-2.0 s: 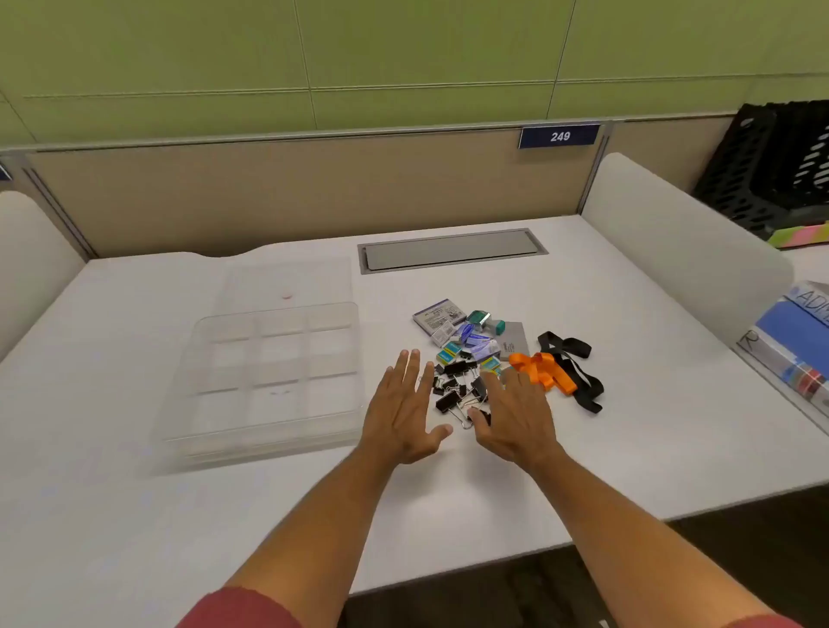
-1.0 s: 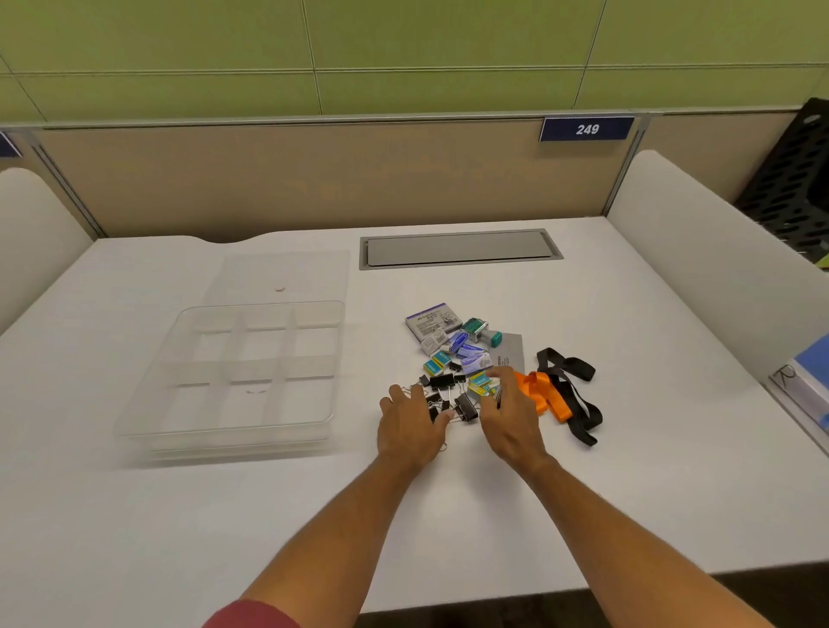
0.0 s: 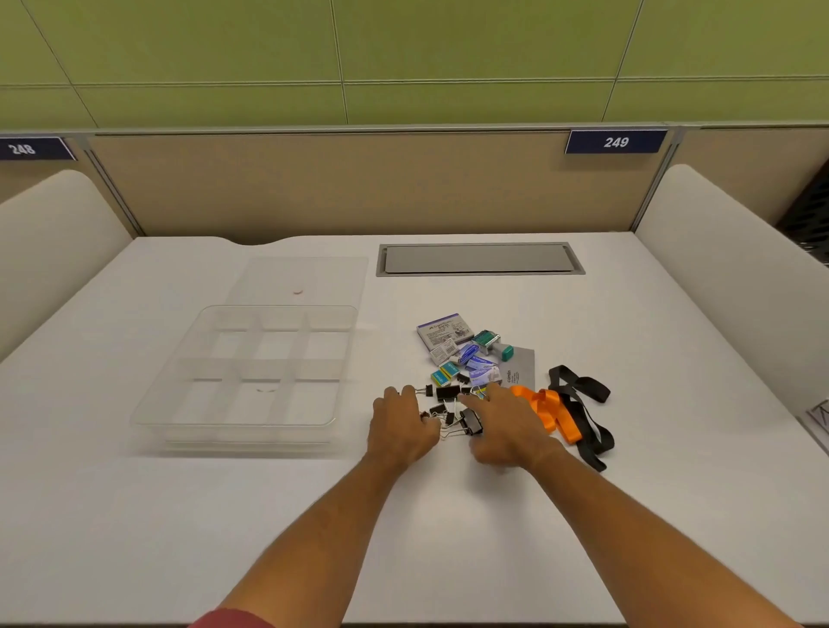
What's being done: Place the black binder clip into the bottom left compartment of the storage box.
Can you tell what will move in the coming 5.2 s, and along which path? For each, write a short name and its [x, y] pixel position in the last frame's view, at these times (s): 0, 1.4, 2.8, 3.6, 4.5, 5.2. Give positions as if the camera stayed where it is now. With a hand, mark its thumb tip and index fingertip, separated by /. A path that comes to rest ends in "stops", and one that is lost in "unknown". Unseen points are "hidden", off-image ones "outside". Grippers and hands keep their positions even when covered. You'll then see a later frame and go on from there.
large black binder clip: [471, 421] [518, 403] [429, 363] [252, 368] [252, 363] [217, 367]
large black binder clip: [448, 392] hidden [375, 374] [188, 380] hidden [177, 406]
left hand: [426, 416]/[411, 406] [463, 385]/[452, 369] [381, 365]/[361, 381] [195, 373]/[184, 381] [214, 401]/[218, 383] [172, 373]/[166, 332]
right hand: [472, 438]/[461, 395] [512, 394]/[497, 378] [415, 376]/[426, 370] [227, 379]/[252, 360] [225, 372]/[251, 350] [194, 374]/[224, 356]

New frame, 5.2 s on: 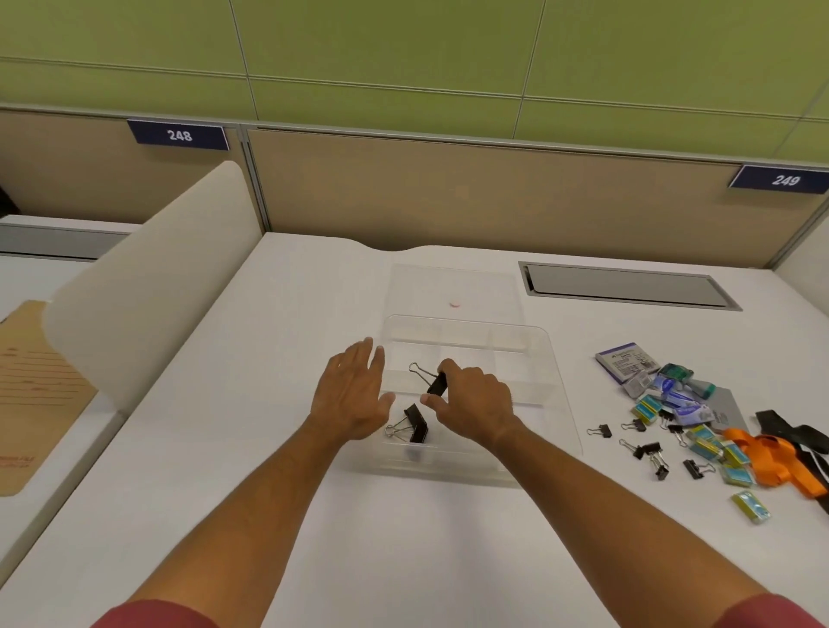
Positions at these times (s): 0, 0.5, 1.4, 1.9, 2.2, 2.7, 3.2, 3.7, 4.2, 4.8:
large black binder clip: [438, 385] [411, 416] stops
bunch of small black binder clips: [649, 452] [649, 452] [649, 452] [649, 452] [649, 452] [649, 452] [657, 453] [658, 457] [628, 443] [597, 429]
bunch of small black binder clips: [693, 469] [693, 469] [693, 469] [693, 469] [693, 469] [693, 469] [698, 466] [726, 455] [655, 449] [665, 451]
left hand: [393, 387]/[377, 343] [380, 386]/[363, 341] [455, 401]/[435, 347] [576, 427]/[552, 365] [635, 448]/[610, 384] [662, 478]/[634, 413] [676, 487]/[664, 454] [658, 469]/[661, 459] [616, 424]/[618, 428] [617, 427]/[589, 411]
right hand: [423, 391]/[444, 373] [414, 412]/[404, 387] [477, 422]/[498, 369] [593, 443]/[618, 392] [646, 467]/[667, 415] [699, 492]/[687, 443] [692, 471]/[686, 453] [715, 451]/[705, 459] [667, 443]/[650, 425] [656, 448]/[661, 448]

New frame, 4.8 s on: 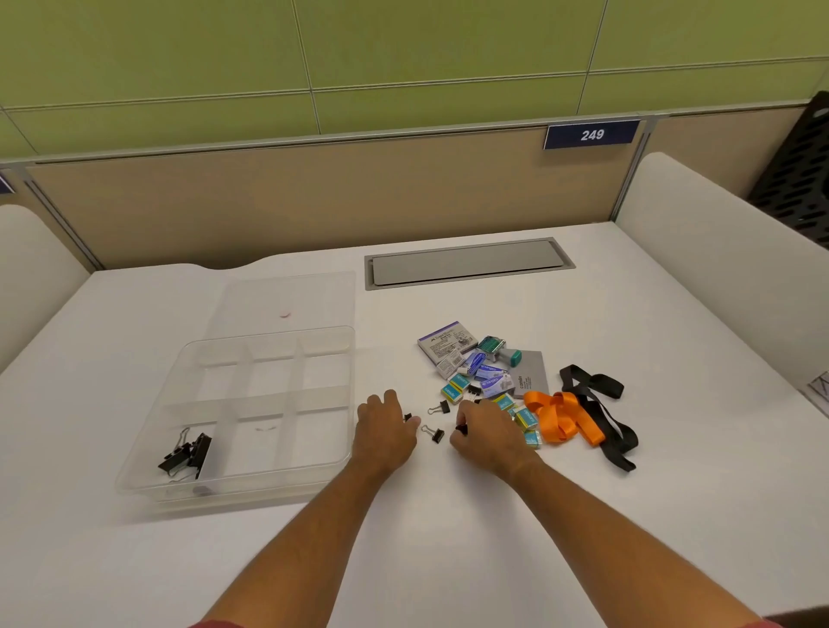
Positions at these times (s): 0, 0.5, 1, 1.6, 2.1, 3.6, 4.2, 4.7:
bunch of small black binder clips: [408, 418] [408, 415] [409, 411] [437, 431] [432, 430] [327, 406] [192, 433] [202, 446]
bunch of small black binder clips: [462, 429] [475, 419] [489, 408] [484, 405] [480, 403] [366, 384] [257, 395] [222, 415]
left hand: [415, 414]/[394, 402] [418, 421]/[403, 424] [406, 403]/[416, 407] [447, 445]/[437, 422] [442, 426]/[426, 430] [336, 404]/[324, 410] [196, 429]/[183, 435] [199, 457]/[203, 430]
right hand: [452, 428]/[460, 426] [482, 395]/[480, 412] [486, 395]/[479, 408] [500, 388]/[495, 399] [469, 398]/[488, 398] [372, 372]/[350, 379] [248, 382]/[240, 405] [221, 406]/[211, 414]

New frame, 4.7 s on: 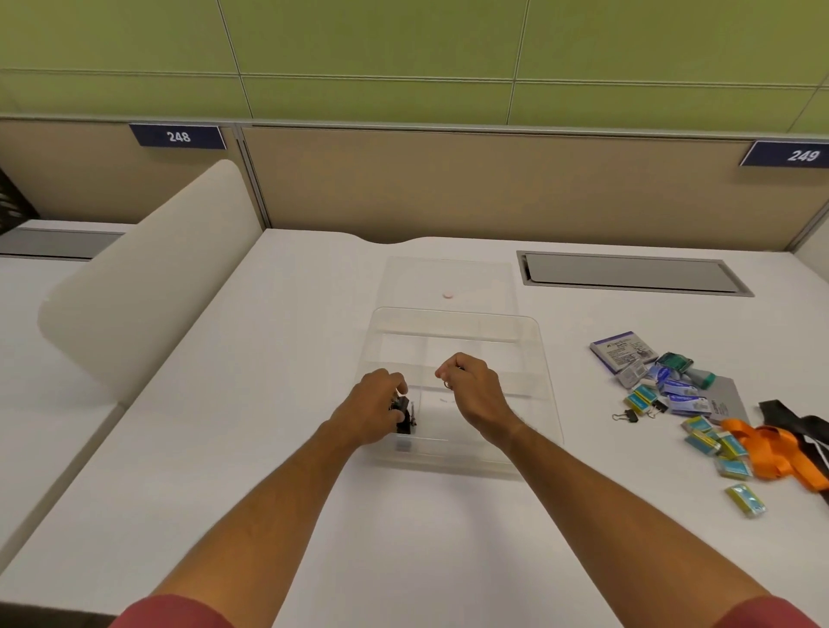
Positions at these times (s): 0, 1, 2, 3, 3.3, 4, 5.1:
bunch of small black binder clips: [400, 405] [381, 411] stops
bunch of small black binder clips: [448, 381] [392, 403] hidden hidden hidden hidden hidden
small black binder clip: [631, 416] [631, 416] [631, 416] [631, 416] [631, 416] [628, 416] [569, 378]
small black binder clip: [659, 407] [659, 407] [659, 407] [659, 407] [659, 407] [660, 404] [610, 375]
left hand: [402, 415]/[404, 391] [382, 411]/[373, 350] [417, 402]/[402, 343] [620, 426]/[600, 364] [637, 434]/[615, 380] [643, 419]/[620, 400] [579, 380]/[569, 368]
right hand: [448, 373]/[436, 378] [401, 395]/[382, 381] [429, 403]/[443, 351] [630, 426]/[659, 386] [659, 426]/[673, 396] [651, 405]/[664, 393] [603, 373]/[595, 368]

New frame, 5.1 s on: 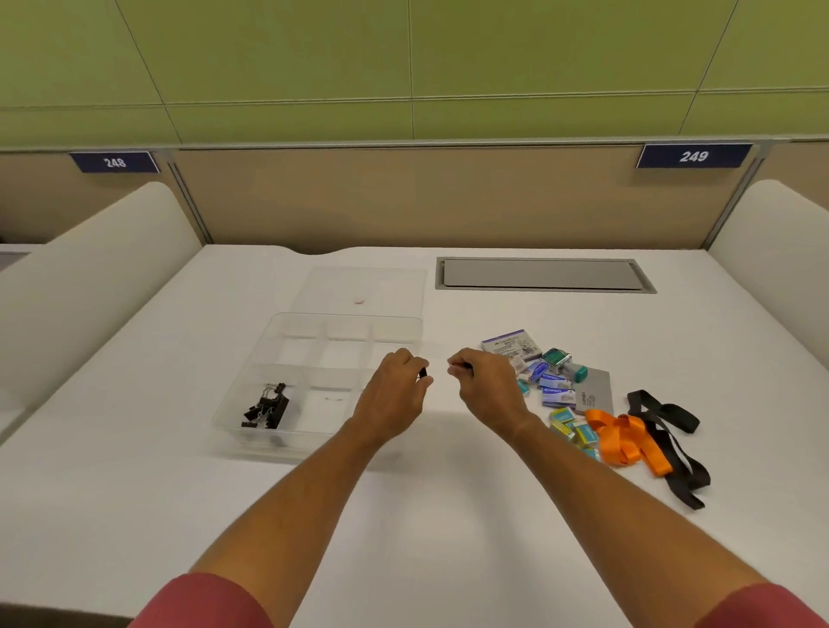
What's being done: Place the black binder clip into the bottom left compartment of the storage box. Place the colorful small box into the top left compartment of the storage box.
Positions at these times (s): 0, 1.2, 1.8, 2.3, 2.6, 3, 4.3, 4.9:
small black binder clip: [464, 368] [291, 374] hidden hidden hidden hidden hidden hidden
left hand: [428, 373]/[426, 362] [265, 376]/[270, 348] [292, 374]/[288, 330] [370, 375]/[370, 328] [439, 387]/[435, 337] [501, 412]/[496, 361] [544, 433]/[555, 421] [553, 439]/[565, 423]
right hand: [454, 366]/[450, 362] [281, 376]/[283, 369] [308, 381]/[324, 344] [397, 390]/[426, 351] [456, 397]/[487, 363] [527, 420]/[553, 387] [618, 451]/[610, 439] [567, 478]/[593, 474]

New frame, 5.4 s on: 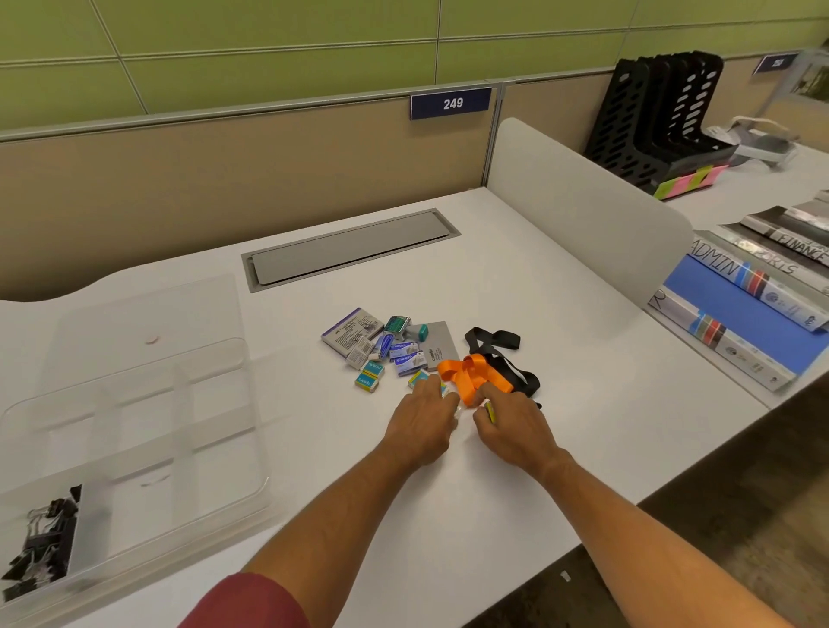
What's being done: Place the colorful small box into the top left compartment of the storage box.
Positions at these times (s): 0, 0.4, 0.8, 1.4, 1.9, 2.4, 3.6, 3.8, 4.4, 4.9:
small teal and yellow box: [434, 411] [422, 415] hidden hidden hidden hidden [311, 488] [311, 488] hidden hidden
small teal and yellow box: [436, 389] [436, 389] [434, 387] [443, 386] [419, 375] [325, 384] [351, 410] stops
small teal and yellow box: [367, 382] [367, 382] [367, 382] [367, 380] [352, 387] [278, 403] [302, 433] [325, 438] hidden hidden
left hand: [456, 417]/[451, 394] [440, 417]/[417, 397] [383, 396]/[373, 405] [381, 389]/[348, 371] [363, 379]/[340, 391] [293, 395]/[272, 408] [302, 444]/[299, 429] [320, 445]/[323, 446] [318, 463]/[313, 472] [334, 473]/[325, 461]
right hand: [480, 407]/[477, 404] [457, 386]/[454, 395] [427, 392]/[440, 377] [428, 380]/[445, 377] [405, 372]/[413, 382] [306, 380]/[322, 382] [334, 413]/[337, 407] stops

